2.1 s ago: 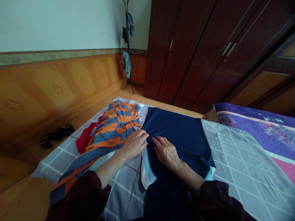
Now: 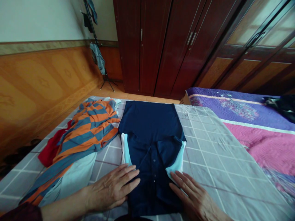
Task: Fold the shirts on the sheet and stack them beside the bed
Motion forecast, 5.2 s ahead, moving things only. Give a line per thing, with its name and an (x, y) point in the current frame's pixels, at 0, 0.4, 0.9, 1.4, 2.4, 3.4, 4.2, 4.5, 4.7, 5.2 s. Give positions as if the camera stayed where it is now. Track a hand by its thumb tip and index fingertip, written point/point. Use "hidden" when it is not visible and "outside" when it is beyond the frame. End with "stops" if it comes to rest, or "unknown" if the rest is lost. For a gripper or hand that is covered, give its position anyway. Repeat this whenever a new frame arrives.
navy polo shirt with light trim: (152, 144) (153, 138) (153, 121) (152, 119) (152, 145) (151, 143) stops
left hand: (126, 194)/(140, 183) (136, 155)/(138, 160) (142, 99)/(144, 101) (131, 118)/(129, 117) (115, 156)/(116, 156) (134, 126)/(133, 125) (150, 138)/(150, 125) (147, 151)/(151, 136) (142, 159)/(148, 143) unknown
right hand: (186, 199)/(168, 186) (178, 168)/(172, 168) (164, 103)/(166, 107) (175, 119)/(177, 122) (198, 164)/(203, 169) (171, 125)/(172, 127) (160, 145)/(162, 132) (165, 161)/(163, 144) (175, 166)/(173, 149) (194, 170)/(187, 166)

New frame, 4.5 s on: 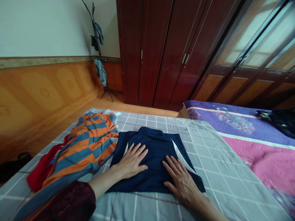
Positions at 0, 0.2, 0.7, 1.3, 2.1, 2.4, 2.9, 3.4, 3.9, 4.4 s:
navy polo shirt with light trim: (154, 161) (154, 161) (154, 161) (152, 163) (154, 164) (151, 162) (131, 156) (131, 160) stops
left hand: (147, 171)/(151, 153) (142, 181)/(148, 162) unknown
right hand: (166, 182)/(163, 162) (177, 189)/(174, 168) (198, 194)/(191, 190) (175, 177)/(171, 173) (187, 172)/(194, 178) (180, 159)/(179, 160) (111, 179)/(110, 172) (139, 191)/(132, 189) (145, 194)/(132, 183) (146, 194)/(138, 181)

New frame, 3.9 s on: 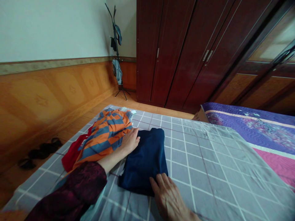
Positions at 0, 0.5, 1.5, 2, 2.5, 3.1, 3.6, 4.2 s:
navy polo shirt with light trim: (145, 160) (145, 160) (145, 160) (145, 160) (147, 163) (157, 163) (234, 170) (247, 177)
left hand: (138, 138)/(140, 131) (140, 132)/(141, 130) (170, 161)/(173, 148) (154, 131)/(154, 127) (146, 134)/(146, 131) (155, 133)/(154, 133) (213, 136)/(213, 134) (237, 152)/(236, 150)
right hand: (161, 195)/(149, 181) (162, 195)/(154, 181) (145, 202)/(140, 175) (145, 215)/(140, 179) (164, 171)/(164, 170) (175, 178)/(180, 183) (275, 198)/(282, 213) (292, 217)/(294, 216)

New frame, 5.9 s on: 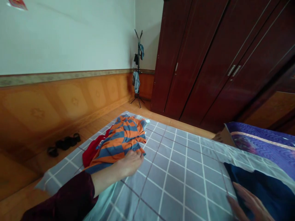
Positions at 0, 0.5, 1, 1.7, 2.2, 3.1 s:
orange and blue striped T-shirt: (119, 142) (134, 160) (161, 191) (169, 185) (174, 172) (177, 179)

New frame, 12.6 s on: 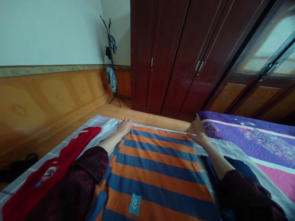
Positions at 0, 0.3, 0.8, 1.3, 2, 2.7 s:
orange and blue striped T-shirt: (157, 178) (157, 191) (157, 191) (157, 191) outside hidden
left hand: (131, 126)/(132, 124) (126, 139)/(123, 137) (125, 141)/(127, 135) (101, 214)/(105, 196) outside outside
right hand: (188, 133)/(193, 132) (172, 150)/(174, 144) (191, 200)/(189, 182) unknown

